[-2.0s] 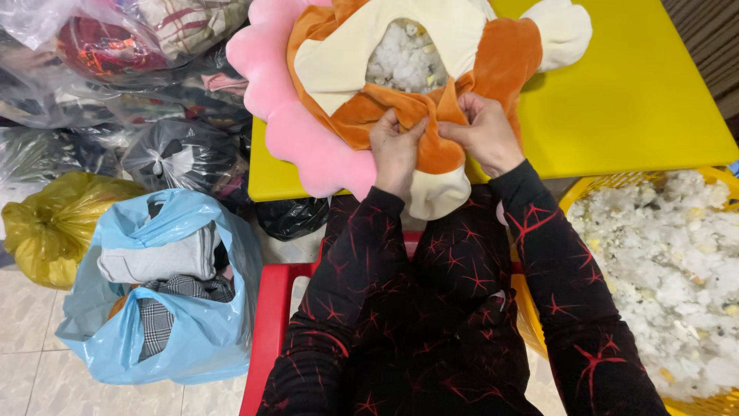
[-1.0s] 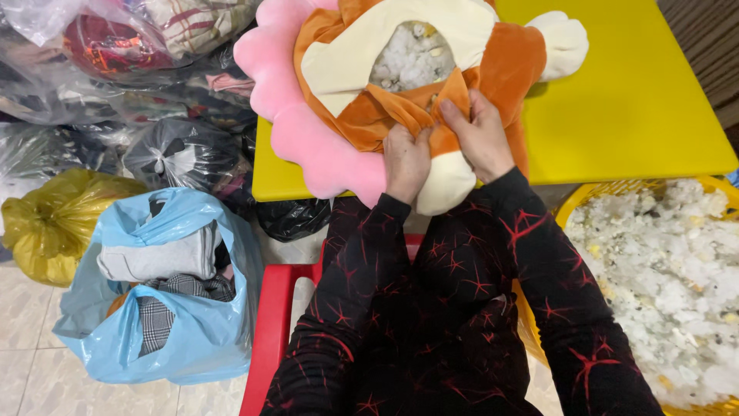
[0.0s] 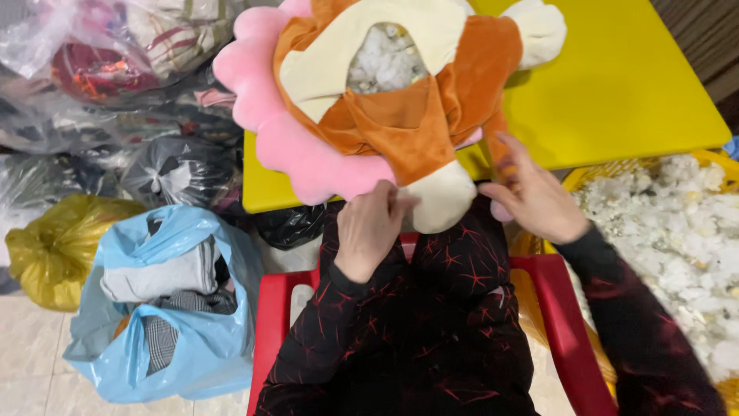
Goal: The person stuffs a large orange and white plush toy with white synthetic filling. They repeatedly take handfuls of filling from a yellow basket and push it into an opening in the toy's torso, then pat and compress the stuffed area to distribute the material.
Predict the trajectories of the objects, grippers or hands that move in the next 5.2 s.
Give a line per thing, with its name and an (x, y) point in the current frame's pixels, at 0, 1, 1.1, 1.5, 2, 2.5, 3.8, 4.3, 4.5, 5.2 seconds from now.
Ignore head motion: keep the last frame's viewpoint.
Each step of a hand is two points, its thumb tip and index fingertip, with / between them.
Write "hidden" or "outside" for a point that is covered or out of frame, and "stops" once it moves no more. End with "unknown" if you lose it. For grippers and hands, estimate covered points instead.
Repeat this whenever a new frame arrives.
handful of white filling: hidden hidden hidden hidden (628, 252) (689, 252) (698, 235) (465, 29) (376, 50) (374, 65)
left hand: (417, 197)/(392, 194) (492, 268)/(513, 186) (541, 276)/(563, 209) (647, 277)/(670, 240) (633, 261)/(642, 233) (678, 262)/(613, 226) (667, 234)/(678, 225) (441, 28)/outside (366, 57)/(358, 35) (362, 87)/(368, 53)
right hand: (484, 192)/(504, 133) (625, 262)/(666, 212) (653, 289)/(709, 249) (650, 245)/(699, 222) (607, 263)/(608, 246) (675, 264)/(693, 261) (654, 257)/(690, 229) (427, 73)/outside (379, 102)/(383, 36) (393, 99)/(383, 65)

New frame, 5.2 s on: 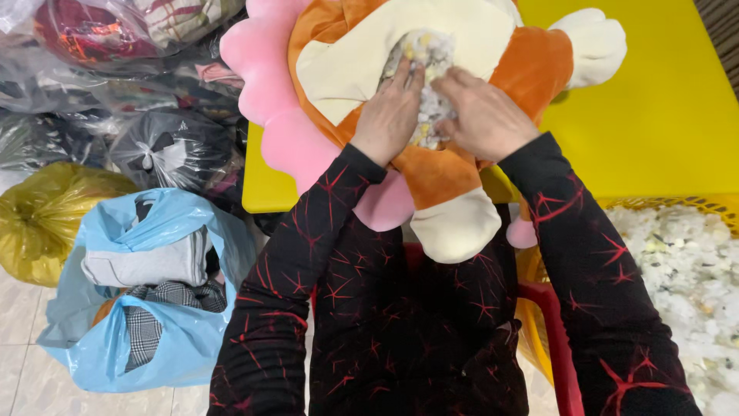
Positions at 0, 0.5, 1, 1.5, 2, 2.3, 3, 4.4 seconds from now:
orange and white plush toy: (404, 87) (404, 87) (411, 72) (414, 70) (415, 79) (410, 79) (413, 80) (414, 86)
left hand: (406, 101)/(419, 63) (426, 115)/(427, 67) (395, 159)/(405, 146) (428, 163)/(427, 152) (423, 150)/(421, 144) (412, 146)/(409, 139) (415, 135)/(414, 133) (415, 150)/(418, 145)
right hand: (444, 124)/(438, 84) (449, 92)/(434, 64) (476, 99)/(488, 54) (474, 119)/(477, 88) (428, 148)/(425, 135) (437, 176)/(431, 128) (437, 139)/(436, 128) (430, 162)/(436, 138)

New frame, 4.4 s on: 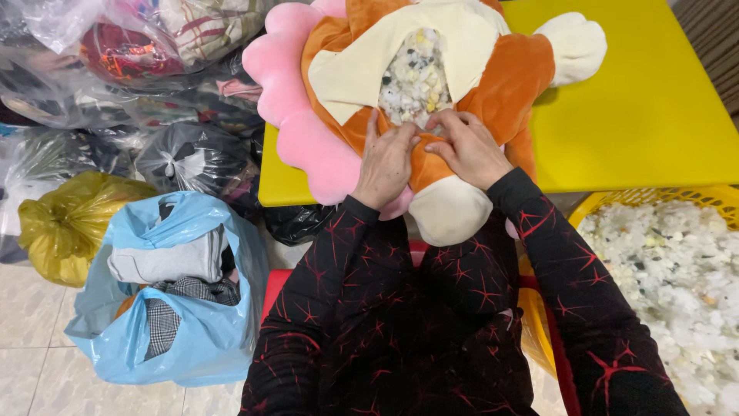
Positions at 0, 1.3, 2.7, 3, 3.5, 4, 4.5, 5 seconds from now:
left hand: (415, 139)/(417, 134) (392, 144)/(378, 142) (435, 154)/(416, 132) (405, 152)/(395, 159) (413, 122)/(408, 137) (446, 150)/(441, 126) (475, 183)/(464, 95) (454, 138)/(429, 78)
right hand: (429, 148)/(433, 127) (428, 172)/(440, 121) (439, 174)/(442, 142) (449, 156)/(451, 120) (456, 179)/(448, 149) (475, 174)/(481, 140) (469, 141)/(471, 149) (481, 121)/(483, 122)

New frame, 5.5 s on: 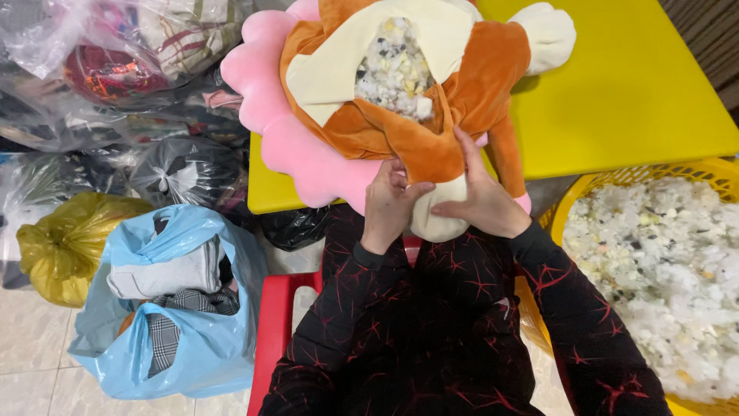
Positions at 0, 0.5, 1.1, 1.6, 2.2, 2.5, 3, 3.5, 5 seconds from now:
left hand: (431, 183)/(410, 165) (392, 135)/(401, 135) (380, 163)/(376, 160) (427, 202)/(427, 198) (416, 179)/(411, 165) (392, 165)/(390, 169) (403, 130)/(391, 130) (395, 123)/(373, 127) (388, 90)/(346, 7)
right hand: (433, 212)/(458, 127) (401, 183)/(394, 107) (418, 179)/(423, 133) (457, 211)/(462, 168) (445, 206)/(467, 157) (459, 168)/(469, 136) (420, 142)/(421, 140) (428, 121)/(445, 120) (395, 80)/outside

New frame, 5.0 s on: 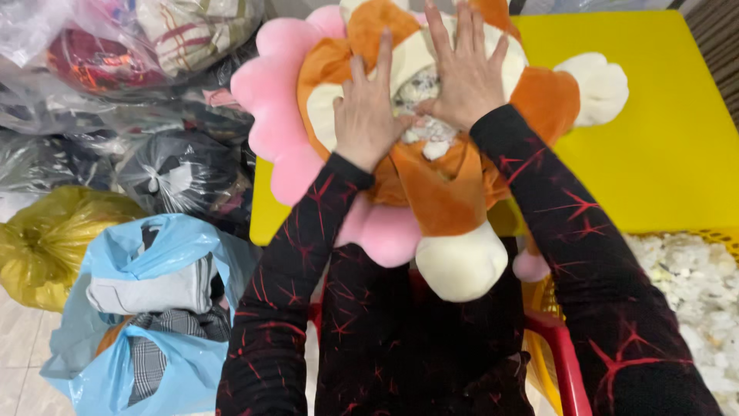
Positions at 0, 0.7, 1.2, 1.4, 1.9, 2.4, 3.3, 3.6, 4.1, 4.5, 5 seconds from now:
orange and white plush toy: (416, 127) (410, 100) (415, 100) (414, 111) (416, 125) (418, 124) (420, 126) (417, 125) (420, 122) stops
left hand: (418, 125)/(383, 31) (405, 138)/(382, 66) (392, 125)/(372, 88) (440, 36)/(424, 28) (421, 83)/(410, 73) (439, 88)/(409, 37) (425, 58)/(413, 61) (444, 71)/(422, 53) (453, 73)/(421, 61) (453, 64)/(460, 11) (453, 88)/(456, 47)
right hand: (423, 110)/(436, 9) (423, 69)/(439, 6) (445, 84)/(481, 9) (444, 104)/(488, 36) (449, 108)/(490, 54) (477, 73)/(499, 35) (469, 112)/(478, 45) (480, 95)/(517, 45) (467, 115)/(517, 63) (488, 88)/(517, 44) (517, 116)/(543, 102)

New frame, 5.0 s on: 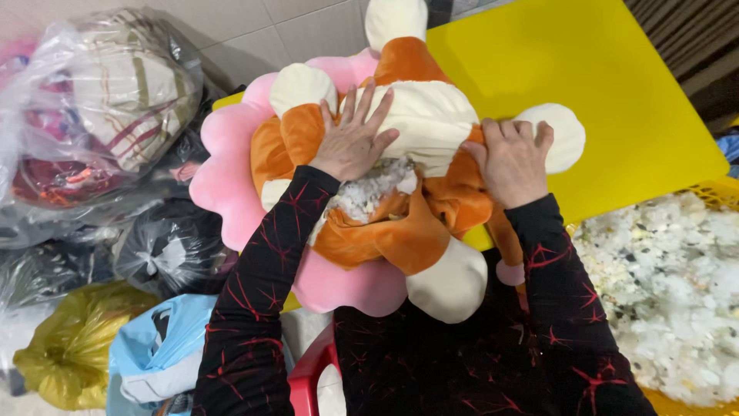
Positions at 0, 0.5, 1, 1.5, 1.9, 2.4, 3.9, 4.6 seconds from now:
orange and white plush toy: (375, 179) (374, 174) (367, 176) (371, 174) (367, 174) (370, 174) (334, 170) (334, 170)
left hand: (397, 134)/(389, 90) (399, 163)/(394, 95) (385, 166)/(398, 97) (378, 171)/(398, 93) (383, 171)/(396, 89) (409, 159)/(402, 90) (647, 339)/(666, 297) (651, 344)/(651, 276)
right hand: (467, 148)/(488, 127) (455, 200)/(492, 187) (471, 241)/(481, 199) (535, 154)/(525, 153) (528, 106)/(549, 108) (540, 198)/(523, 172) (671, 314)/(736, 288) (636, 330)/(640, 308)

